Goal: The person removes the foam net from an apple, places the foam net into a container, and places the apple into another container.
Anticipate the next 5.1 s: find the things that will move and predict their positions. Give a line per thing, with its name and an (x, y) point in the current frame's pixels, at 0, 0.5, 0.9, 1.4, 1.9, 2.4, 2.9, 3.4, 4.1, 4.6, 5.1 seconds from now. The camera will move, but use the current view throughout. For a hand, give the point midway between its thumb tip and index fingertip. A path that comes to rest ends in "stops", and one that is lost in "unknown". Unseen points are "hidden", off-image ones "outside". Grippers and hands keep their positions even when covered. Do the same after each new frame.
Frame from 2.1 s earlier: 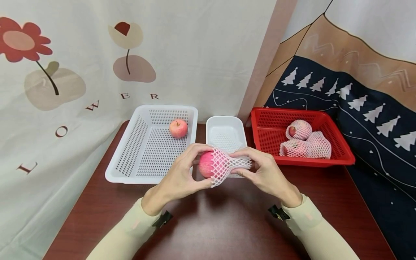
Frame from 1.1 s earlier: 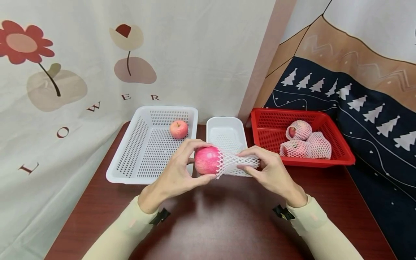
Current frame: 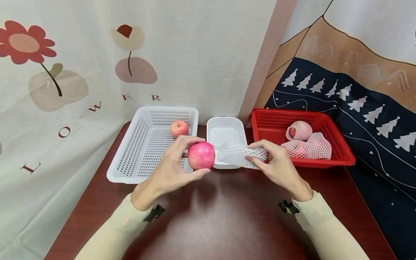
red apple: (201, 156) (199, 155) (195, 157) (195, 157) (194, 157) (190, 156) (186, 155) (182, 152) (173, 146) (162, 133) (158, 127)
white foam net: (241, 155) (240, 143) (233, 136) (220, 128) (218, 132) (223, 123) (221, 133) (224, 138) (228, 137) stops
left hand: (200, 157) (199, 156) (198, 156) (199, 155) (199, 155) (195, 153) (192, 152) (186, 149) (175, 143) (161, 133) (156, 126)
right hand: (242, 155) (241, 141) (235, 133) (224, 125) (221, 124) (227, 117) (224, 138) (226, 135) (225, 134) (229, 142) (237, 148)

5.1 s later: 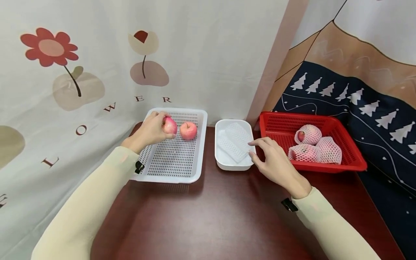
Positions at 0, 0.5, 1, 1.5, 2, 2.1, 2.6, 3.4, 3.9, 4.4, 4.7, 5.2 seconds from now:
left hand: (166, 126) (166, 130) (169, 131) (170, 129) (175, 130) (175, 130) (184, 136) (204, 153) (218, 161) (230, 169) (233, 171) (238, 173)
right hand: (244, 150) (249, 155) (252, 159) (253, 160) (259, 155) (260, 154) (268, 147) (282, 142) (290, 146) (292, 150) (294, 154) (297, 155)

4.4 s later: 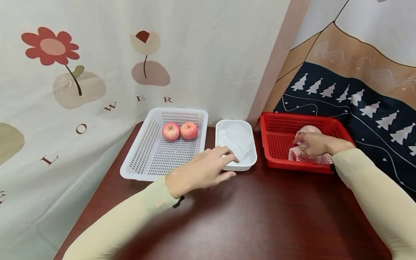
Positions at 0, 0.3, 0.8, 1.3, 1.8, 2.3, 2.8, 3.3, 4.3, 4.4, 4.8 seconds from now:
red apple: (301, 154) (300, 152) (300, 152) (301, 153) (297, 148) (293, 142) (289, 138) (285, 143) (262, 160) (259, 160) (251, 161)
white foam net: (298, 154) (296, 151) (296, 152) (299, 153) (294, 148) (290, 141) (288, 138) (284, 144) (260, 160) (257, 160) (249, 161)
left hand: (230, 169) (234, 171) (238, 173) (243, 174) (245, 173) (252, 172) (255, 172) (248, 168) (229, 160) (228, 160) (226, 163)
right hand: (293, 151) (294, 154) (297, 155) (294, 153) (288, 149) (283, 143) (275, 140) (268, 142) (245, 158) (243, 159) (238, 161)

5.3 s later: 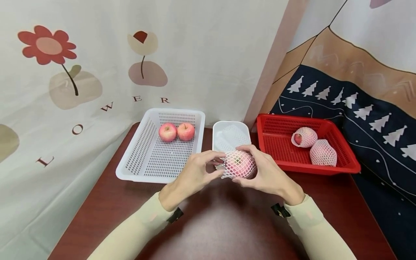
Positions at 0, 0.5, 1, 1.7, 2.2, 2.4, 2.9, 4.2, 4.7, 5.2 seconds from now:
red apple: (241, 164) (238, 166) (234, 166) (230, 167) (228, 167) (227, 167) (225, 166) (222, 165) stops

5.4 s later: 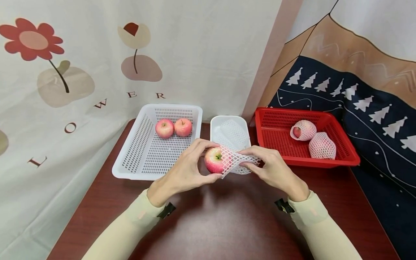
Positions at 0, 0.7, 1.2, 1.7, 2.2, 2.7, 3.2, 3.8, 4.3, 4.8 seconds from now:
red apple: (217, 160) (215, 159) (214, 157) (212, 156) (211, 155) (210, 155) (209, 156) (207, 155) (202, 153) (202, 149)
white foam net: (237, 160) (239, 160) (242, 159) (245, 157) (246, 152) (243, 146) (234, 142) (224, 145) stops
left hand: (214, 162) (212, 161) (211, 160) (209, 158) (207, 157) (207, 157) (206, 158) (203, 157) (198, 154) (197, 152)
right hand: (235, 162) (237, 161) (240, 160) (244, 156) (245, 150) (242, 145) (233, 141) (224, 144) (218, 155) (222, 150)

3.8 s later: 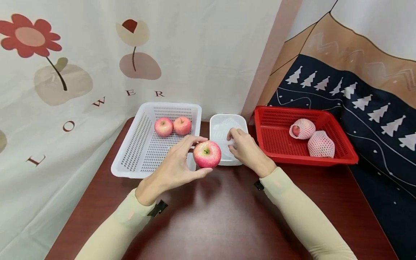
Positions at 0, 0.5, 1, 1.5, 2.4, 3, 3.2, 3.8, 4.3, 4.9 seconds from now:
red apple: (207, 154) (202, 152) (201, 148) (198, 145) (189, 138) (180, 130) (179, 128) (181, 131) (184, 139) (183, 143)
left hand: (203, 156) (198, 153) (197, 150) (194, 146) (186, 138) (177, 131) (176, 128) (178, 132) (180, 140) (179, 143)
right hand: (224, 142) (218, 153) (222, 149) (223, 147) (234, 146) (239, 145) (242, 144) (252, 145) (254, 146) (258, 145)

